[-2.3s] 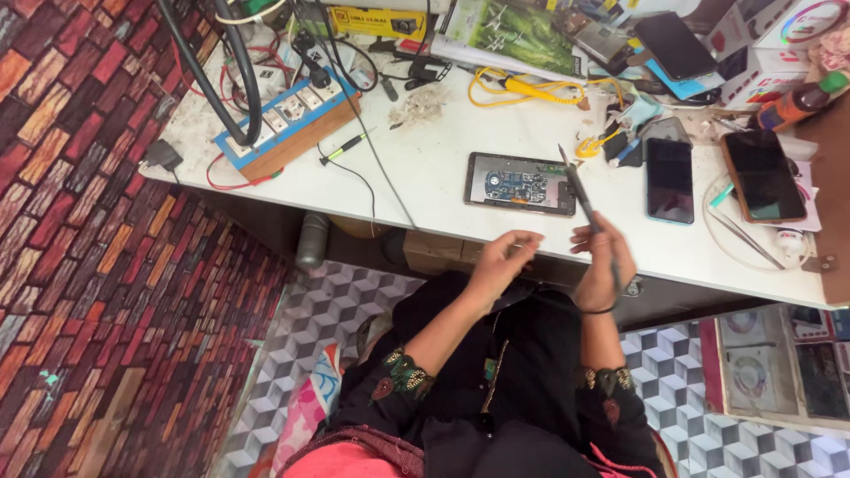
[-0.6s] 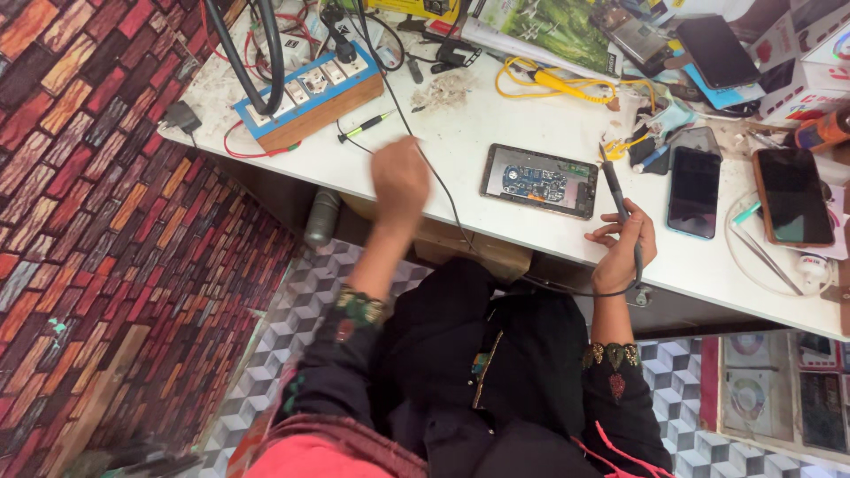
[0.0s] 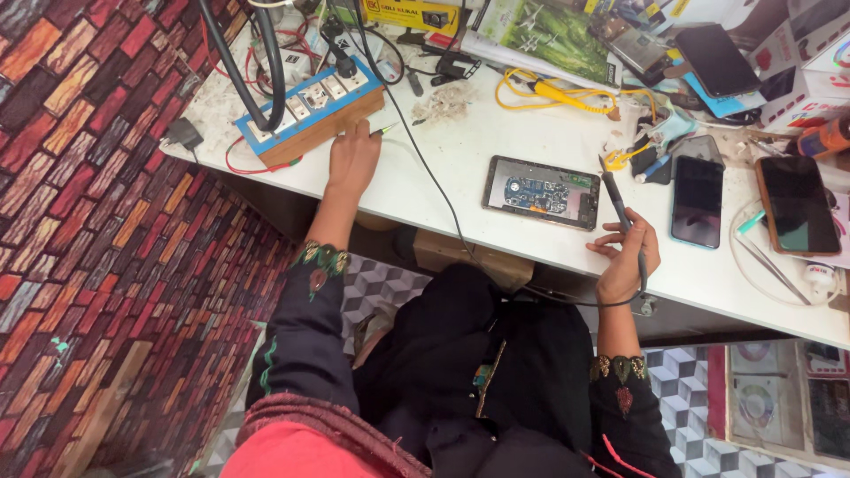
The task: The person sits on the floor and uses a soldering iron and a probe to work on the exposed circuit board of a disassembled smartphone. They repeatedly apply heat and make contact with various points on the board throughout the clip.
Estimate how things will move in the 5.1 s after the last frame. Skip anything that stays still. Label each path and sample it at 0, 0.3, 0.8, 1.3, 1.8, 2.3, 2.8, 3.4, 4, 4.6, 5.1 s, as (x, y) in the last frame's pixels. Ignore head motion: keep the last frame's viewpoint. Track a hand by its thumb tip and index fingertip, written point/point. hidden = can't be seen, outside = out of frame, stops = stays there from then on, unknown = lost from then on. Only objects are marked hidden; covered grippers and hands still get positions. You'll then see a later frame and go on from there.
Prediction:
black soldering iron: (616, 202) (618, 204) (617, 203) (615, 206) (616, 208) (615, 211) (614, 206) (615, 207) (672, 146) (604, 223) (616, 217)
thin black cable: (393, 135) (405, 124) (396, 125) (410, 112) stops
left hand: (367, 143)/(370, 143) (401, 101)/(401, 104) (413, 113)/(415, 108) (408, 141)/(394, 125) (503, 182)/(486, 163) (502, 180)/(484, 166) (502, 179)/(484, 168) (506, 182)/(484, 168) (502, 180)/(482, 165) (504, 183)/(482, 168) (510, 188)/(482, 168)
right hand: (641, 222)/(626, 210) (644, 224)/(627, 212) (641, 226)/(626, 215) (634, 228)/(624, 217) (636, 229)/(624, 215) (634, 227)/(623, 215) (634, 225)/(622, 212) (637, 225)/(623, 213) (675, 188)/(683, 158) (655, 236)/(623, 224) (653, 242)/(629, 224)

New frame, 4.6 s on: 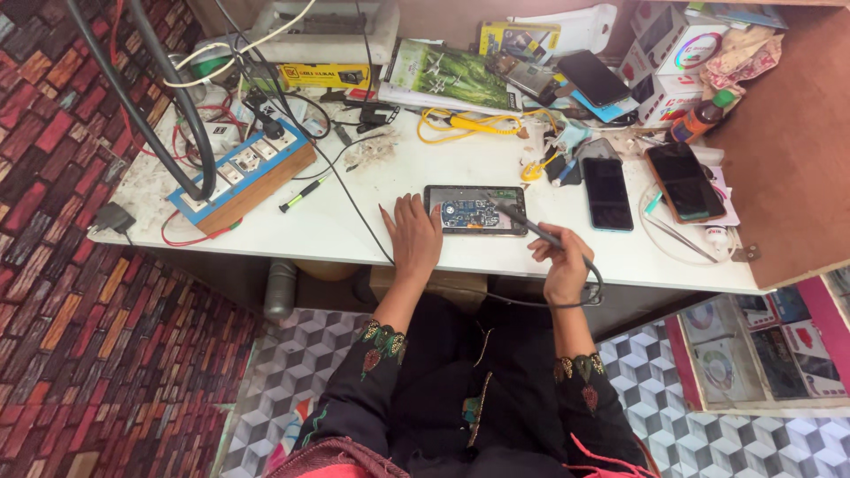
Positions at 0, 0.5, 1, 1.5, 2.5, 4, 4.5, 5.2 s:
black soldering iron: (529, 226) (538, 219) (539, 224) (541, 222) (541, 223) (534, 210) (536, 210) (515, 221)
left hand: (437, 206)/(415, 196) (443, 209)/(415, 196) (442, 209)/(416, 195) (441, 211)/(417, 195) (443, 211)/(419, 193) (440, 216)/(434, 201) stops
right hand: (571, 229)/(545, 223) (572, 234)/(550, 223) (574, 233)/(550, 222) (575, 232)/(551, 221) (574, 233)/(550, 222) (561, 212)/(551, 210) (564, 213)/(555, 212) (538, 224)/(529, 221)

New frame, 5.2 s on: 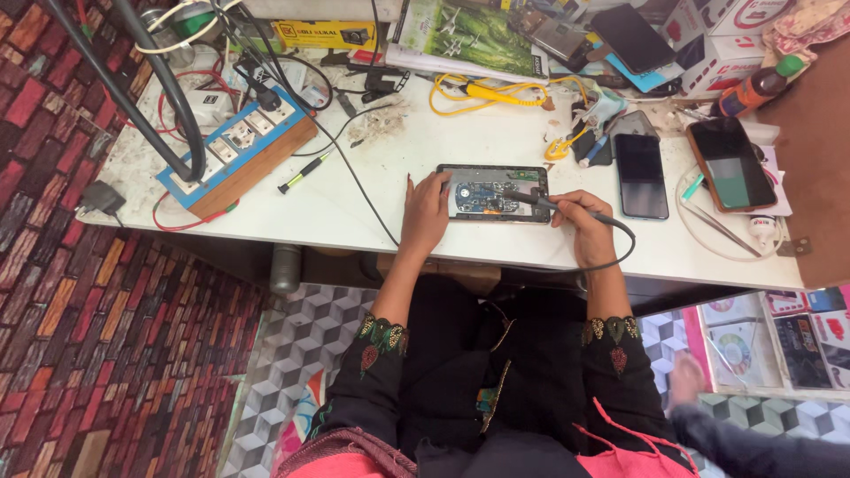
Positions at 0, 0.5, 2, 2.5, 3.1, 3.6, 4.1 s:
black and green precision screwdriver: (303, 173) (303, 173) (303, 173) (301, 175) (419, 180) (426, 181) (429, 182)
left hand: (445, 191)/(449, 175) (452, 194)/(451, 171) (365, 203)/(374, 186) (287, 186)/(282, 181) (392, 165)/(391, 152) (417, 169)/(401, 163) (419, 171)/(405, 163)

